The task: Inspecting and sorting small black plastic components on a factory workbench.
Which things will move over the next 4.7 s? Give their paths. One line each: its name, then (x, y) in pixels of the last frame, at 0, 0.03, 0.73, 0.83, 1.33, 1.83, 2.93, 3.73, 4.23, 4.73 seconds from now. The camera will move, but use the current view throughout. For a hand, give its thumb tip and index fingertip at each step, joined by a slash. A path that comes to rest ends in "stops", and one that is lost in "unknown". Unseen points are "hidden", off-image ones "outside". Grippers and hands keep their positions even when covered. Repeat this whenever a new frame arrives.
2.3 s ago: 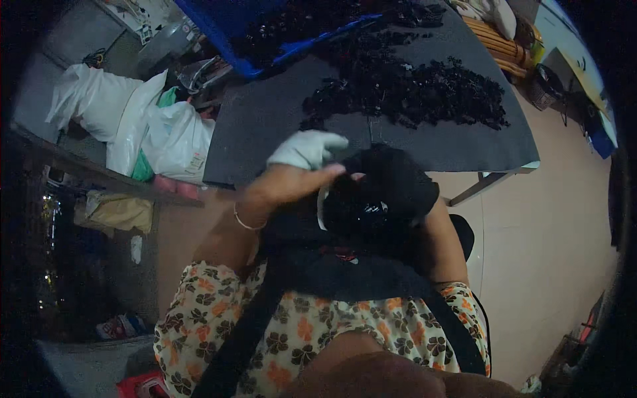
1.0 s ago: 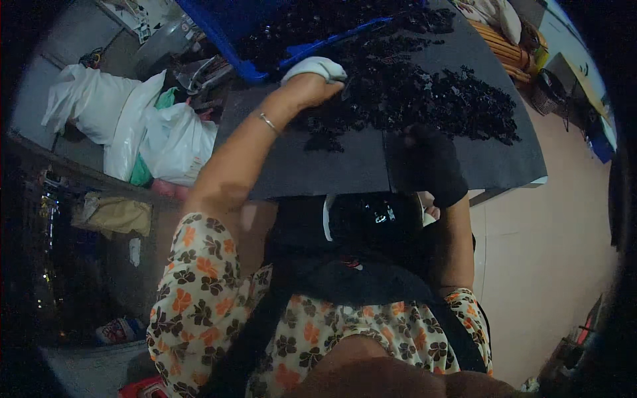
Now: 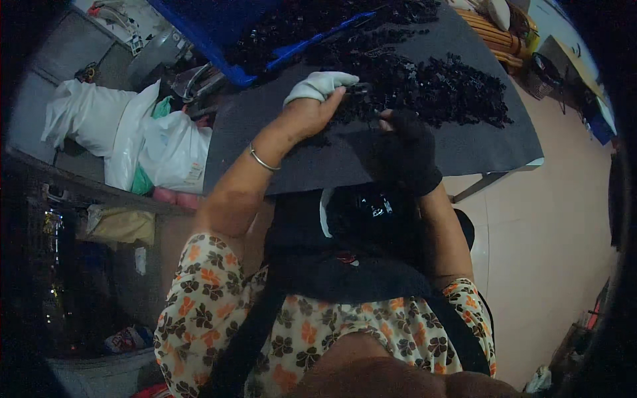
black plastic component: (357, 90) (359, 92) (365, 116) (365, 117) (351, 110) (369, 120) hidden hidden hidden hidden
black plastic component: hidden hidden hidden hidden hidden hidden hidden (315, 128) (334, 126) (340, 133)
left hand: (340, 88)/(350, 80) (345, 93)/(355, 85) (356, 122)/(363, 100) (357, 124)/(365, 102) (348, 121)/(348, 107) (358, 146)/(364, 125) (301, 108)/(297, 94) (321, 130)/(315, 116) (324, 133)/(327, 112) (340, 143)/(344, 121)
right hand: (382, 124)/(381, 114) (383, 123)/(382, 113) (384, 128)/(381, 117) (384, 127)/(382, 116) (391, 124)/(391, 115) (365, 140)/(365, 138) (389, 129)/(389, 118) (371, 128)/(374, 118) (364, 143)/(363, 125) (356, 157)/(361, 137)

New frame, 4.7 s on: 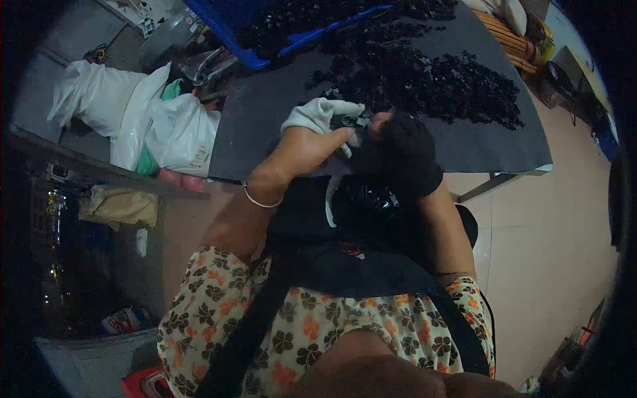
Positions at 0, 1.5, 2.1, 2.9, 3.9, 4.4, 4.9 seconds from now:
black plastic component: hidden hidden hidden (337, 107) (355, 122) (363, 124) (362, 138)
left hand: (352, 131)/(357, 110) (373, 64)/(380, 53) (358, 53)/(367, 47) (332, 116)/(336, 98) (351, 130)/(356, 112) (363, 141)/(364, 116) (354, 145)/(358, 129)
right hand: (367, 146)/(373, 126) (403, 123)/(397, 112) (400, 120)/(399, 109) (366, 143)/(366, 130) (369, 151)/(370, 136) (370, 128)/(367, 129) (364, 145)/(369, 128)

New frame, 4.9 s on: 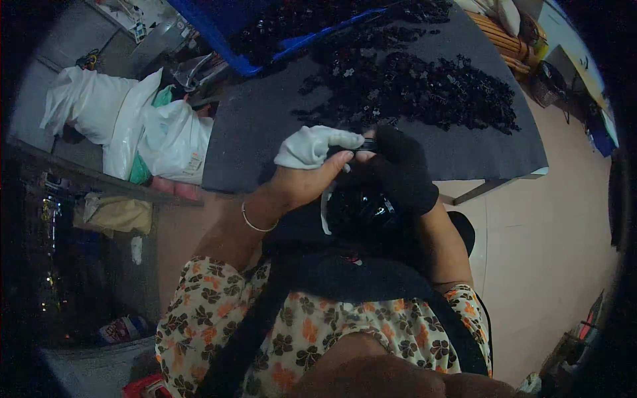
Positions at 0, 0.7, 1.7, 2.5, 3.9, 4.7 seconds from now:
black plastic component: hidden hidden (383, 110) (370, 147) hidden hidden
left hand: (351, 155)/(355, 138) (394, 66)/(406, 57) (381, 118)/(392, 99) (357, 151)/(365, 135) (350, 109)/(369, 102) (364, 138)/(369, 117)
right hand: (360, 155)/(365, 137) (404, 126)/(401, 108) (401, 130)/(399, 116) (375, 154)/(382, 135) (397, 134)/(389, 125) (395, 136)/(396, 122)

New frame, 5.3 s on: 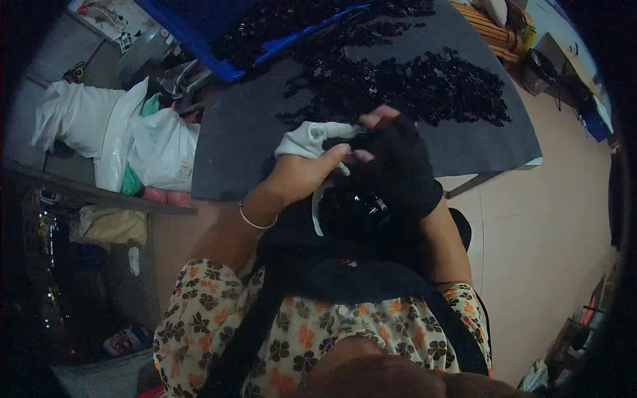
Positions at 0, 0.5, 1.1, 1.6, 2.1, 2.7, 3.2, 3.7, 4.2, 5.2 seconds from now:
black plastic component: (346, 144) (348, 171) hidden hidden hidden hidden hidden hidden hidden hidden
pile of small black plastic parts: (398, 88) (398, 88) (398, 88) (398, 88) (398, 88) (398, 88) (398, 88) (397, 79) (435, 78) (421, 76)
left hand: (347, 149)/(351, 133) (345, 172)/(358, 146) (404, 66)/(411, 50) (372, 52)/(376, 39) (396, 62)/(398, 52) (436, 96)/(459, 80) (388, 44)/(390, 26) (309, 156)/(305, 100) (424, 39)/(411, 19) (326, 71)/(329, 54)
right hand: (364, 152)/(364, 123) (359, 177)/(359, 161) (396, 136)/(400, 128) (405, 123)/(413, 113) (413, 124)/(413, 109) (440, 118)/(443, 111) (434, 117)/(438, 111) (425, 122)/(432, 114) (445, 116)/(448, 114) (395, 144)/(396, 133)

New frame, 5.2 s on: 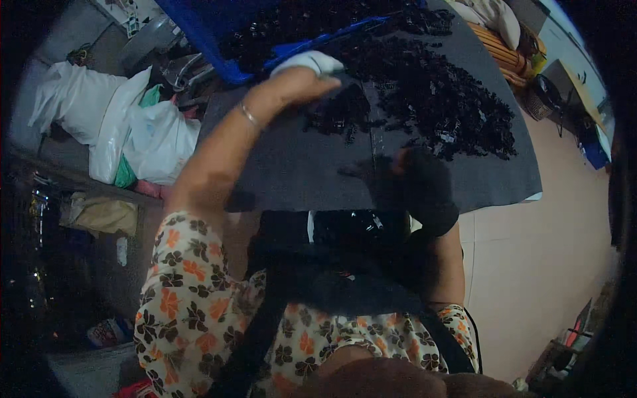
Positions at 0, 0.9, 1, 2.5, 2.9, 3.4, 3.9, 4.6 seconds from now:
black plastic component: hidden (334, 150) (335, 152) (324, 193) (332, 215) hidden hidden hidden
black plastic component: hidden hidden hidden hidden hidden hidden (343, 143) (340, 170)
left hand: (336, 83)/(340, 65) (320, 137)/(331, 129) (324, 142)/(335, 133) (320, 194)/(326, 182) (324, 226)/(329, 207) (356, 107)/(353, 96) (337, 147)/(348, 131) (345, 176)/(350, 157)
right hand: (399, 168)/(402, 157) (356, 175)/(356, 165) (354, 176)/(356, 166) (346, 209)/(340, 197) (334, 225)/(340, 205) (364, 168)/(361, 157) (352, 178)/(371, 163) (359, 183)/(363, 167)

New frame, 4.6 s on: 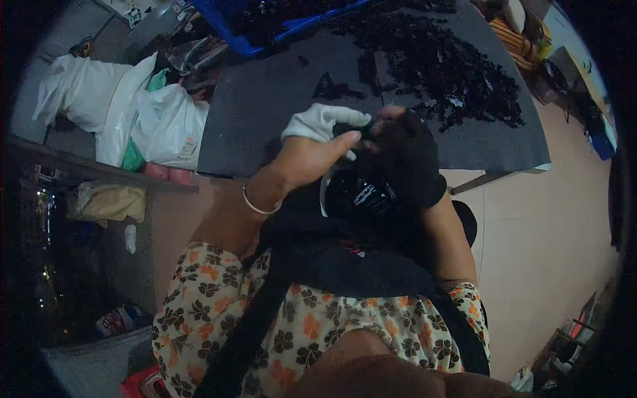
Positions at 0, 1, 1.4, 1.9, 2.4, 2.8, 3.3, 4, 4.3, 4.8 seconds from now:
black plastic component: (368, 70) (359, 62) (362, 125) (364, 132) (356, 146) (350, 158) hidden hidden hidden hidden
black plastic component: hidden hidden hidden hidden hidden hidden hidden (316, 52) (323, 48) (373, 121)
left hand: (360, 136)/(364, 118) (352, 67)/(359, 55) (355, 130)/(364, 110) (367, 142)/(372, 120) (353, 144)/(363, 132) (348, 158)/(360, 147) (315, 118)/(319, 96) (306, 55)/(304, 51) (317, 54)/(314, 50) (355, 110)/(370, 107)
right hand: (373, 144)/(377, 126) (417, 134)/(415, 117) (387, 124)/(379, 123) (386, 124)/(381, 135) (373, 154)/(377, 142) (369, 167)/(368, 154) (383, 173)/(380, 159) (377, 149)/(375, 135) (389, 134)/(389, 120) (379, 137)/(381, 125)

